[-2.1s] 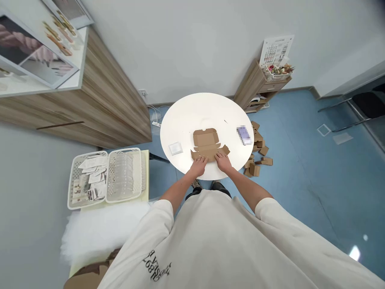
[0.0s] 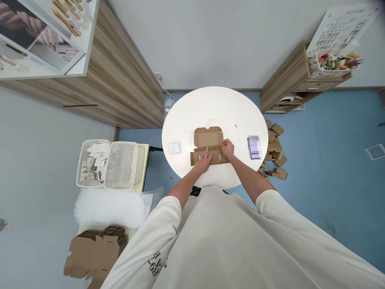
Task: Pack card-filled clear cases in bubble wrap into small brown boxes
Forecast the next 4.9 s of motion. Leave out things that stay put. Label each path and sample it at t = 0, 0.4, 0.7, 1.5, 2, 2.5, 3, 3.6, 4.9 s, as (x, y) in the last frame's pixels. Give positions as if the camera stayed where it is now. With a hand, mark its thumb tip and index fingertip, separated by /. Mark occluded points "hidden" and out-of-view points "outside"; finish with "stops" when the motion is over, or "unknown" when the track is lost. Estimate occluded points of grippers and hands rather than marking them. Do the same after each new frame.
left hand: (208, 166)/(213, 156) (207, 166)/(212, 157) (207, 166)/(210, 160) (194, 167)/(200, 157) (198, 162)/(198, 157) (203, 165)/(204, 159) (199, 163)/(201, 161) (202, 166)/(202, 162) (201, 167)/(203, 151)
right hand: (224, 146)/(222, 143) (224, 148)/(223, 146) (222, 149)/(221, 147) (214, 165)/(215, 150) (214, 166)/(215, 149) (214, 165)/(215, 149) (214, 166)/(215, 149) (214, 166)/(215, 150) (223, 162)/(221, 154)

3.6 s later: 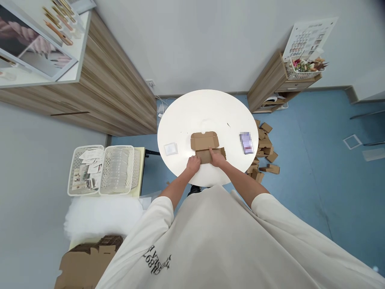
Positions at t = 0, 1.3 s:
left hand: (199, 163)/(199, 160) (198, 165)/(199, 150)
right hand: (210, 163)/(210, 147) (219, 158)/(216, 151)

